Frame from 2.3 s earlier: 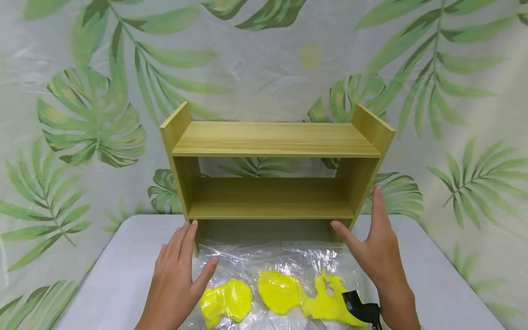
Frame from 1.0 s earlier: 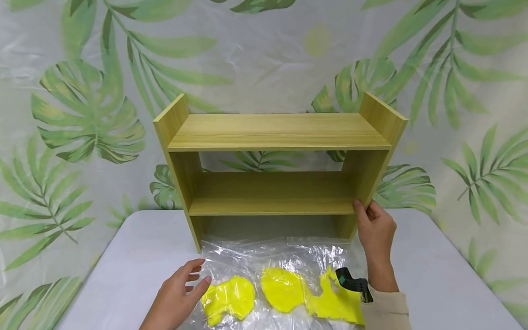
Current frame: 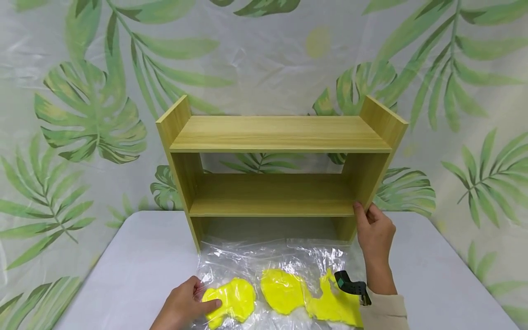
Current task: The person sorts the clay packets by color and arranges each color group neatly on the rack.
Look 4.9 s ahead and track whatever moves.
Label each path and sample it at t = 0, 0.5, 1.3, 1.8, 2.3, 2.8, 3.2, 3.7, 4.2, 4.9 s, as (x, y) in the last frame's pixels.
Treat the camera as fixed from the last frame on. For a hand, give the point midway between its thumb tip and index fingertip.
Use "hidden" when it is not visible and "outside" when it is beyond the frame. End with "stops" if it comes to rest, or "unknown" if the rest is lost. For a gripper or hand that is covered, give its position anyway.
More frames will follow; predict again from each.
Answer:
bag of lumpy yellow clay: (230, 301) (231, 301) (228, 297) (223, 293) (216, 281) (217, 277) (222, 256) (225, 230) (222, 186) (238, 126)
left hand: (216, 297) (215, 299) (221, 287) (224, 279) (214, 267) (210, 262) (214, 246) (214, 222) (209, 181) (227, 119)

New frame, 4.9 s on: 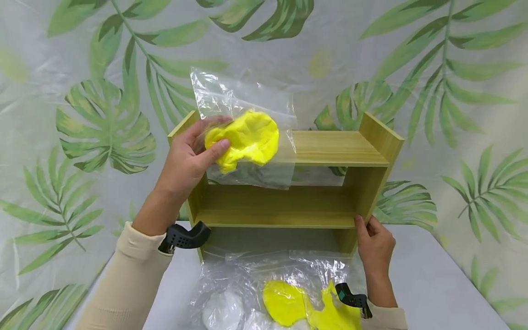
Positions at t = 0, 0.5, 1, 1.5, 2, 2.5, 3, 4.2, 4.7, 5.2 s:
bag of lumpy yellow clay: (243, 139) (244, 115) (237, 126) (234, 132) (232, 132) (229, 135) stops
left hand: (233, 133) (237, 108) (235, 117) (230, 125) (228, 125) (221, 121) (220, 120) (220, 169) (227, 199) (235, 221)

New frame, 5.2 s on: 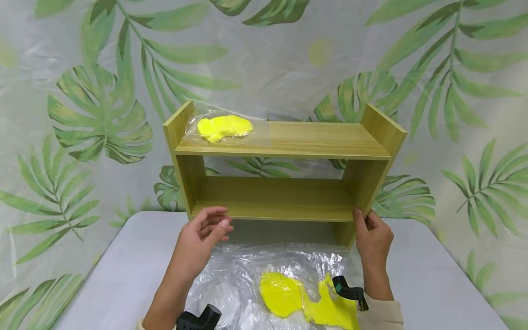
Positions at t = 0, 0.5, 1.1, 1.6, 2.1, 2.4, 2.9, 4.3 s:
bag of oval yellow clay: (281, 294) (281, 294) (281, 294) (281, 294) (281, 294) (281, 294) (283, 291) (267, 280)
left hand: (233, 215) (240, 232) (245, 244) (251, 257) (255, 271) (259, 277) (262, 277) (248, 264)

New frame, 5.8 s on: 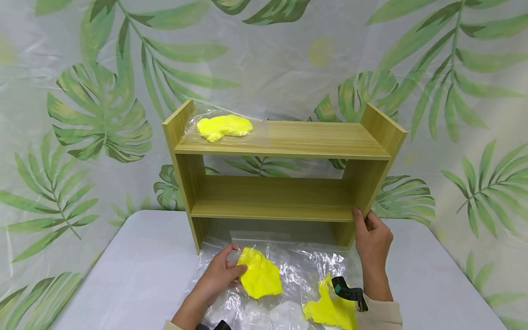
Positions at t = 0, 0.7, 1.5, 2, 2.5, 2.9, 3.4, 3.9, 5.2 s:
bag of oval yellow clay: (259, 273) (260, 269) (265, 270) (264, 264) (265, 241) (264, 216) (265, 168) (272, 138) (275, 116)
left hand: (251, 257) (248, 253) (250, 250) (246, 244) (245, 221) (246, 198) (247, 153) (255, 121) (266, 106)

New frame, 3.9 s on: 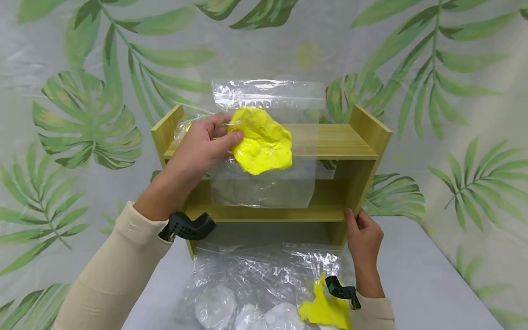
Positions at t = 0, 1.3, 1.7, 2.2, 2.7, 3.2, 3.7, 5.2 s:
bag of oval yellow clay: (261, 141) (264, 119) (264, 123) (268, 127) stops
left hand: (244, 125) (255, 109) (253, 114) (255, 119) (251, 120) (256, 114) (263, 137) (292, 246)

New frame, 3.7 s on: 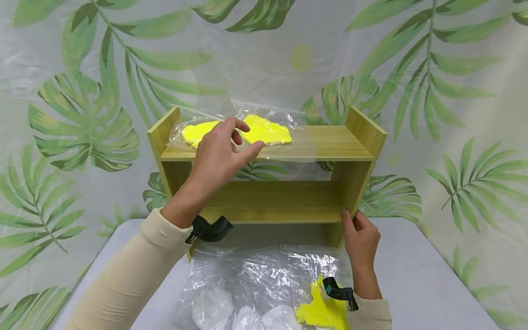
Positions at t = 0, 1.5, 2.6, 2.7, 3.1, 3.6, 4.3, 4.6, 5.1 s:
bag of jagged yellow clay: (322, 308) (322, 308) (322, 308) (322, 308) (322, 308) (323, 307) (319, 302) (309, 296) (302, 292)
left hand: (259, 139) (289, 248) (297, 277) (297, 279) (297, 290) (299, 292) (294, 285) (282, 277) (280, 270)

